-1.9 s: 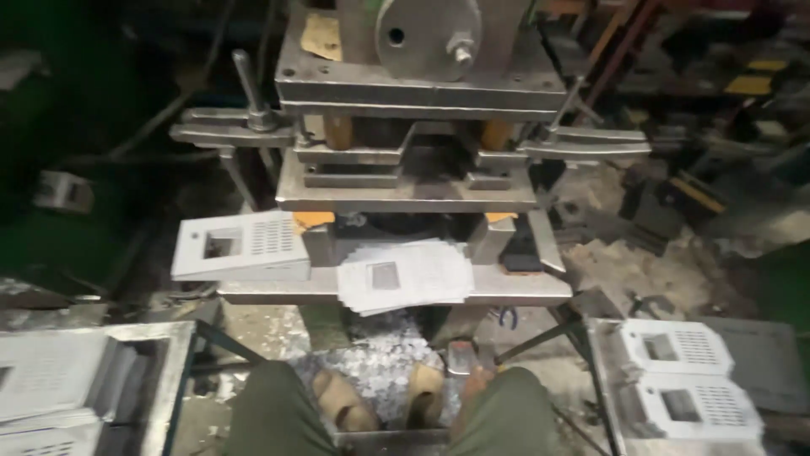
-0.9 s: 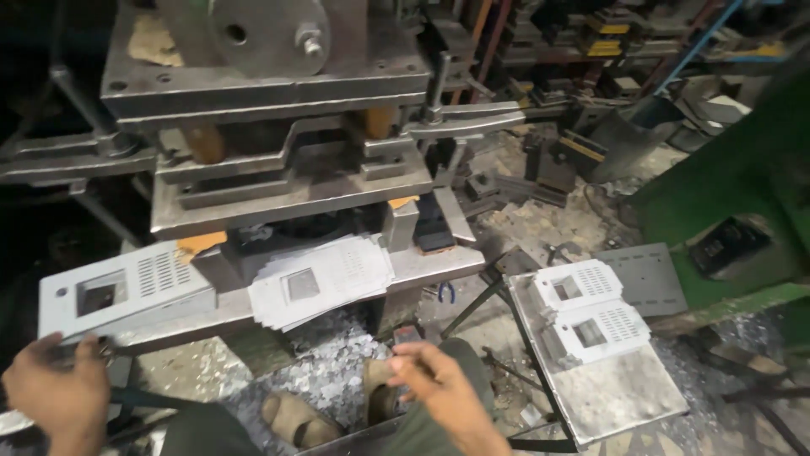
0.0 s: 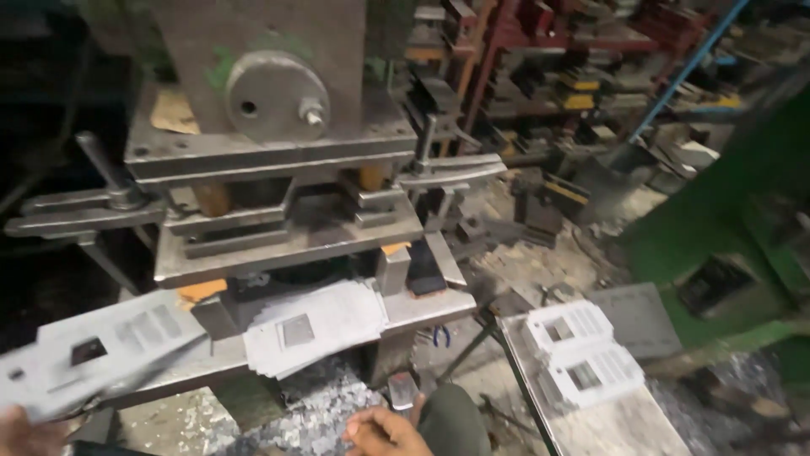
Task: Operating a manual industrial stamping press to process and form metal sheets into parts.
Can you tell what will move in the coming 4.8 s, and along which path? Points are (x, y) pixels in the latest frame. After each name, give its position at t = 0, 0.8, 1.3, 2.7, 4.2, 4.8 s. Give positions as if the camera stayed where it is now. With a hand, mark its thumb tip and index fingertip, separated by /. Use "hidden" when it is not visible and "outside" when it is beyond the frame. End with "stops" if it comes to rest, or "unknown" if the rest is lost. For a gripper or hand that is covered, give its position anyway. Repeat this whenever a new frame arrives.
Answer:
grey slotted metal sheet: (78, 360) (161, 371) (310, 222) (311, 221) (319, 328) (319, 328)
grey slotted metal sheet: (127, 317) (127, 317) (127, 317) (127, 317) (304, 227) (312, 208)
left hand: (30, 374)/(31, 365) (114, 452)/(122, 433) (226, 291)/(246, 287) (100, 402)/(50, 416) (237, 268)/(256, 266) (157, 369)/(120, 345)
right hand: (357, 426)/(354, 426) (301, 375)/(291, 370) (316, 238)/(306, 243) (327, 222)/(318, 224) (321, 255)/(305, 258) (329, 211)/(320, 213)

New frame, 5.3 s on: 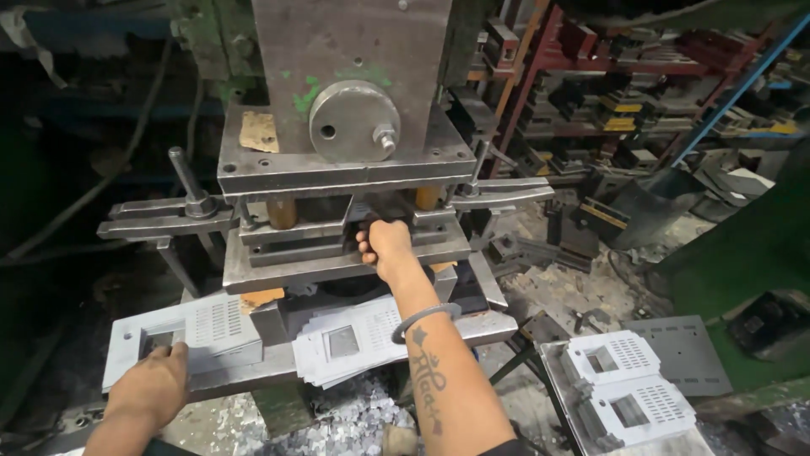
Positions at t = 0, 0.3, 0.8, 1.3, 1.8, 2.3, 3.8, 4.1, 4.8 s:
grey slotted metal sheet: (358, 219) (358, 227) (363, 219) (362, 329) (356, 333) stops
grey slotted metal sheet: (181, 336) (181, 336) (183, 329) (158, 325) (178, 383) (332, 255) (352, 220) stops
left hand: (179, 375)/(177, 358) (168, 373)/(176, 353) (173, 365)/(177, 344) (143, 374)/(141, 350) (198, 445)/(191, 404) (316, 309)/(318, 282) (217, 387)/(216, 333) (217, 390)/(215, 331) (222, 395)/(216, 333)
right hand: (372, 228)/(365, 229) (374, 231)/(368, 231) (375, 237)/(370, 245) (388, 357)/(379, 374) (293, 404)/(282, 381) (366, 288)/(357, 290) (372, 225)/(363, 227) stops

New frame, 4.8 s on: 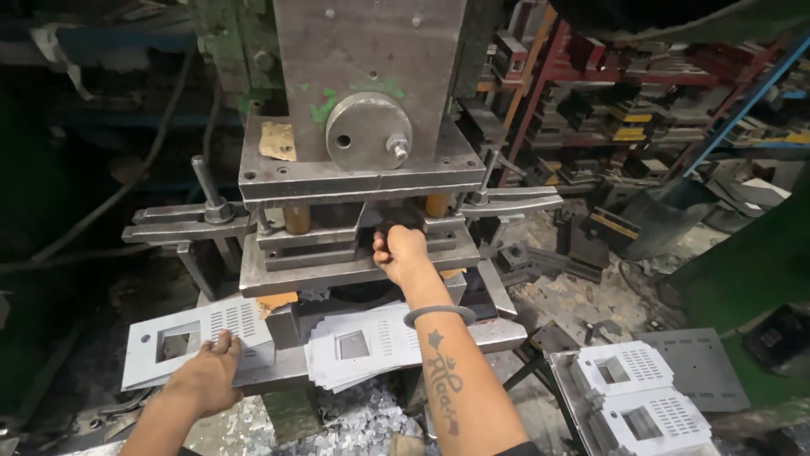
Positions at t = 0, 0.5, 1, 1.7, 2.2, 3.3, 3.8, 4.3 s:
grey slotted metal sheet: (371, 225) (370, 223) (374, 222) (374, 231) (375, 332) (378, 341) stops
grey slotted metal sheet: (196, 339) (196, 339) (196, 339) (196, 339) (201, 349) (180, 378) (162, 387) (75, 368)
left hand: (237, 398)/(232, 335) (237, 396)/(233, 334) (241, 386)/(234, 334) (230, 386)/(227, 371) (168, 364)/(105, 375) (79, 426)/(101, 430) (81, 433)/(98, 445) (11, 441)/(34, 438)
right hand: (386, 233)/(382, 230) (382, 235)/(379, 233) (385, 234)/(379, 232) (384, 246)/(380, 250) (410, 363)/(402, 375) (403, 394)/(395, 407) (398, 403)/(392, 412) (398, 403)/(390, 412)

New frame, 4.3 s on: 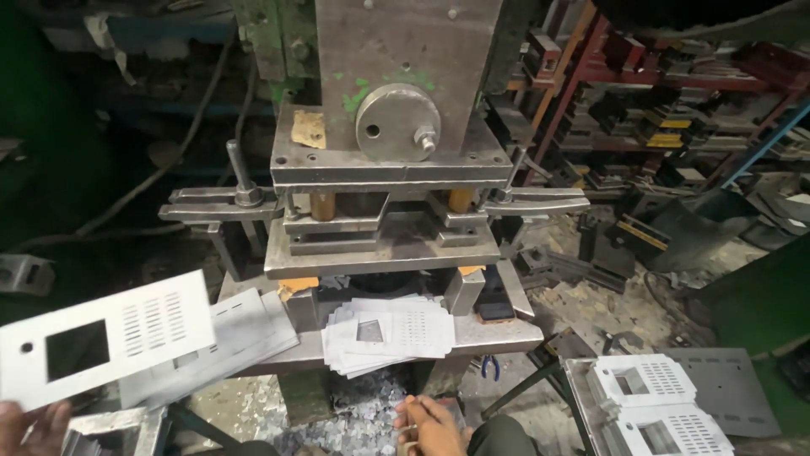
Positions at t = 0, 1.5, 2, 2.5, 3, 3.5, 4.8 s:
grey slotted metal sheet: (108, 338) (401, 222) (397, 223) (399, 223) (399, 233) (385, 238) (386, 331)
grey slotted metal sheet: (209, 348) (209, 348) (209, 348) (209, 348) (209, 348) (193, 353) (396, 227)
right hand: (408, 399)/(400, 407) (405, 236)/(394, 240) (412, 233)/(409, 230) (408, 236)/(401, 235) (409, 237)/(401, 236) (401, 250)/(399, 260) (401, 240)/(395, 242)

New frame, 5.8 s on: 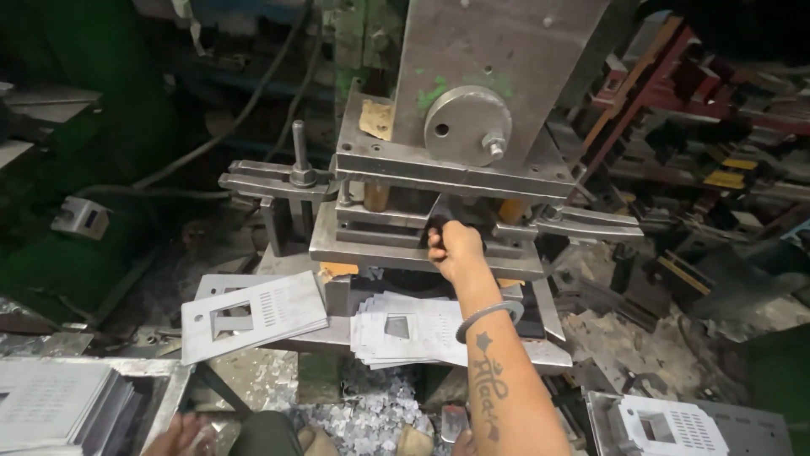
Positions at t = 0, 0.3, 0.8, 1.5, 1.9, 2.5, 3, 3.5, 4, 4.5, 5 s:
grey slotted metal sheet: (437, 222) (436, 217) (433, 224) (420, 319) (414, 327) (414, 327) (414, 327) (414, 327) (414, 327) hidden hidden
grey slotted metal sheet: (252, 315) (251, 312) (251, 311) (190, 322) (412, 267) (433, 216) (433, 218) (436, 223) (429, 229) (419, 322) (416, 327)
grey slotted metal sheet: hidden hidden hidden (263, 308) (263, 308) (263, 308) (263, 308) (261, 306) (233, 319) (286, 288) (442, 227)
right hand: (441, 228)/(437, 225) (440, 225)/(436, 223) (443, 226)/(435, 221) (437, 354)/(429, 361) (420, 322)/(414, 309) (446, 222)/(437, 225) (448, 231)/(440, 226) (451, 227)/(439, 225) (449, 242)/(444, 249) (434, 349)/(423, 358) (439, 241)/(426, 241)

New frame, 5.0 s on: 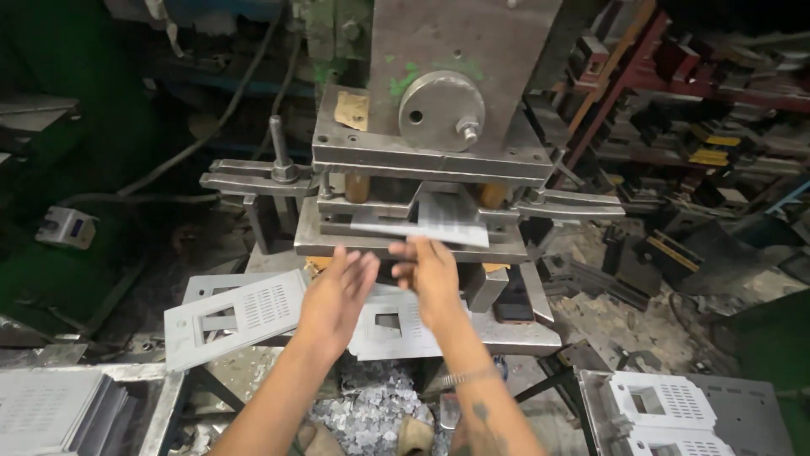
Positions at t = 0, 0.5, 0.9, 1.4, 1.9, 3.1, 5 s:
grey slotted metal sheet: (421, 224) (417, 212) (422, 210) (420, 214) (418, 222) (404, 321) (404, 321)
grey slotted metal sheet: (238, 318) (238, 318) (238, 318) (237, 324) (219, 324) (415, 255) (420, 211)
left hand: (338, 255)/(360, 259) (233, 400)/(248, 394) (195, 409)/(205, 410) (152, 366)/(171, 373) (140, 362)/(146, 375) (335, 270)/(349, 271) unknown
right hand: (422, 238)/(410, 238) (441, 221)/(433, 215) (438, 221)/(430, 218) (435, 224)/(424, 223) (436, 223)/(423, 219) (430, 292)/(415, 286) (436, 222)/(430, 216)

